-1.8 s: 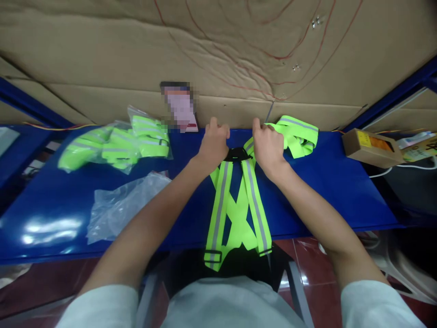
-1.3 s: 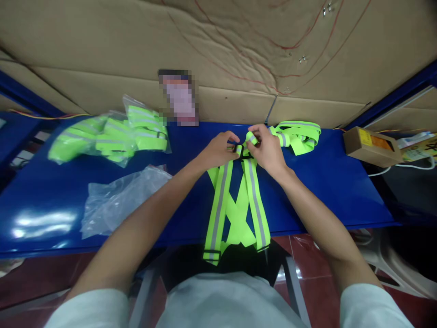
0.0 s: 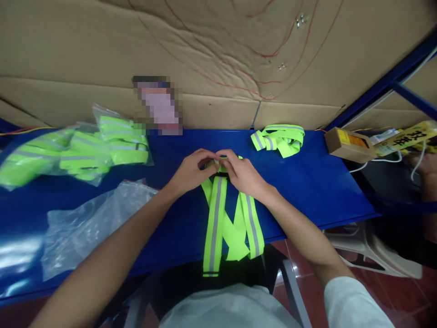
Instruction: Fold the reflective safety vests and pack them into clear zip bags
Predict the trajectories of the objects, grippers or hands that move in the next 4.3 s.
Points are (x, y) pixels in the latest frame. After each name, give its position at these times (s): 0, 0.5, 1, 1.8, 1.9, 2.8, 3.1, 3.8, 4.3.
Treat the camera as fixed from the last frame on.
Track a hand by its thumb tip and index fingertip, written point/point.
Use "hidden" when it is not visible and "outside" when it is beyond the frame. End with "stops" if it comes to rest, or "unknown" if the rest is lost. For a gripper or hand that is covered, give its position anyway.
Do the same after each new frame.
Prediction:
left hand: (217, 167)/(219, 162) (216, 170)/(218, 170) (213, 173)/(215, 161) (212, 173)/(214, 166) (212, 173)/(214, 166) (211, 173)/(214, 166) (209, 171)/(212, 166) (212, 175)/(213, 168) (212, 175)/(213, 169)
right hand: (224, 163)/(214, 156) (225, 164)/(226, 156) (226, 167)/(229, 165) (223, 166)/(226, 164) (223, 166)/(227, 164) (222, 165)/(226, 164) (227, 163)/(230, 162) (228, 173)/(237, 169) (229, 172)/(233, 164)

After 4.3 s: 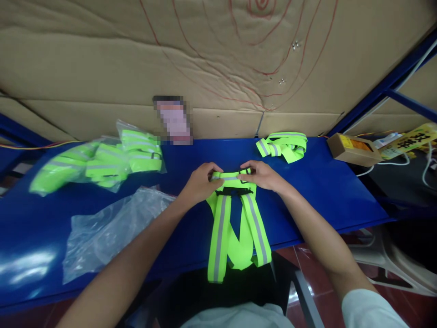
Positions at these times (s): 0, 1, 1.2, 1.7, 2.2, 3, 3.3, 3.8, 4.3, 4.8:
neon reflective strap vest: (236, 219) (236, 216) (236, 216) (234, 211) (233, 210) (234, 207) (234, 207) (234, 205) (236, 208) (237, 210)
left hand: (222, 180)/(222, 174) (219, 179)/(220, 167) (222, 179)/(221, 164) (222, 161)/(225, 160) (223, 162)/(225, 162) (222, 169)/(227, 168) (228, 181)/(229, 170) (228, 174)/(227, 162) (226, 174)/(227, 163) (226, 177)/(229, 168)
right hand: (237, 177)/(240, 169) (235, 180)/(241, 170) (235, 178)/(242, 169) (236, 165)/(233, 156) (239, 161)/(233, 157) (235, 177)/(228, 162) (235, 176)/(227, 166) (233, 174)/(228, 164) (234, 174)/(228, 165) (235, 178)/(229, 167)

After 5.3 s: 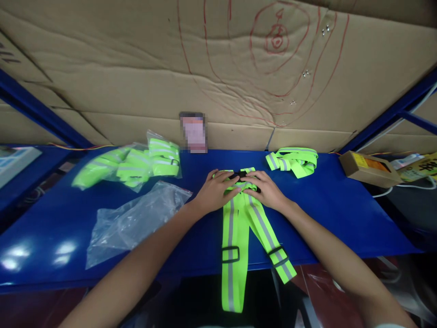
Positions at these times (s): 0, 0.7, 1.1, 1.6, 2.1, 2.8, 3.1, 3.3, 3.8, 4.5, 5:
neon reflective strap vest: (244, 223) (244, 223) (244, 221) (247, 220) (245, 222) (248, 223) (251, 222) (258, 225) (261, 218) (251, 202) (252, 198)
left hand: (238, 189)/(240, 180) (234, 191)/(233, 177) (236, 190)/(236, 176) (235, 186)/(236, 175) (243, 189)/(243, 181) (243, 188)/(244, 182) (244, 190)/(246, 184) (242, 190)/(246, 186) (240, 187)/(235, 181) (239, 179)/(242, 180) (239, 180)/(242, 182)
right hand: (244, 192)/(240, 180) (245, 192)/(241, 180) (243, 189)/(241, 180) (242, 189)/(241, 180) (244, 195)/(242, 183) (250, 186)/(247, 180) (248, 178)/(253, 172) (248, 186)/(255, 179) (249, 183)/(255, 174) (260, 203)/(255, 190) (248, 226)/(245, 201)

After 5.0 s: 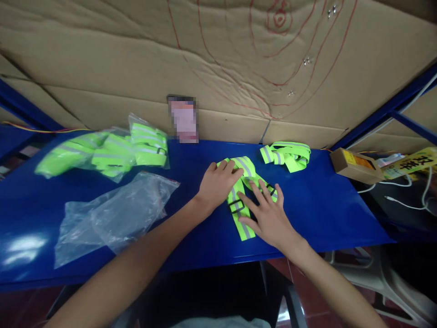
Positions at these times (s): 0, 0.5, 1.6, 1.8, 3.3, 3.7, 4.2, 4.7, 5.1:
left hand: (231, 172)/(235, 175) (233, 174)/(236, 176) (240, 182)/(245, 183) (248, 194)/(245, 183) (222, 193)/(222, 191) (225, 195)/(224, 195) (230, 191)/(225, 185) (229, 192)/(226, 179) (233, 188)/(227, 181)
right hand: (239, 220)/(237, 194) (235, 218)/(231, 196) (251, 179)/(254, 165) (247, 178)/(250, 162) (249, 176)/(256, 163) (243, 195)/(244, 170) (242, 186)/(245, 168) (244, 193)/(243, 170) (253, 181)/(246, 170)

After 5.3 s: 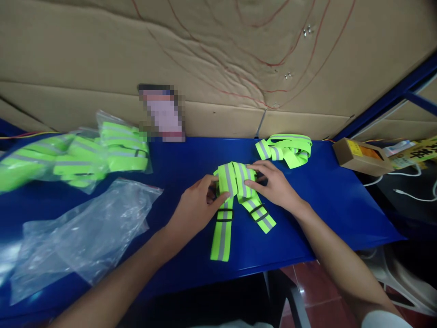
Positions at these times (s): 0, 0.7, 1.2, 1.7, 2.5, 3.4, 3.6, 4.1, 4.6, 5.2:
neon reflective strap vest: (236, 195) (236, 198) (235, 196) (228, 190) (226, 192) (226, 198) (228, 195) (225, 186) (226, 197) (232, 203)
left hand: (228, 192)/(220, 184) (226, 197)/(226, 165) (222, 194)/(230, 176) (228, 210)/(234, 190) (216, 191)/(218, 183) (221, 206)/(221, 193) (222, 203)/(220, 186) (227, 194)/(218, 176) (224, 206)/(218, 185) (232, 210)/(223, 185)
right hand: (245, 182)/(244, 168) (241, 188)/(243, 175) (242, 191)/(238, 169) (251, 188)/(233, 185) (236, 194)/(234, 182) (235, 203)/(245, 174) (236, 203)/(241, 172) (230, 192)/(232, 169) (225, 207)/(232, 177) (224, 204)/(230, 190)

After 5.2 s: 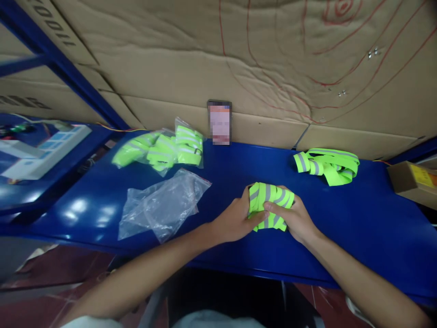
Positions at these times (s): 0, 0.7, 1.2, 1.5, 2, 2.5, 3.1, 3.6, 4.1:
neon reflective strap vest: (270, 206) (273, 203) (273, 207) (290, 195) (278, 221) (278, 232) (274, 230) (301, 184) (292, 184)
clear zip bag: (175, 202) (170, 212) (210, 218) (236, 222) (240, 208) (240, 219) (242, 202) (234, 198) (236, 202)
left hand: (271, 212)/(262, 188) (189, 193)/(203, 190) unknown
right hand: (265, 205)/(268, 194) (273, 198)/(269, 188) (276, 205)/(268, 192) (300, 190)/(283, 180) (286, 223)/(271, 201) (291, 246)/(269, 212) (276, 234)/(266, 213) (299, 182)/(296, 173) (297, 177)/(292, 171)

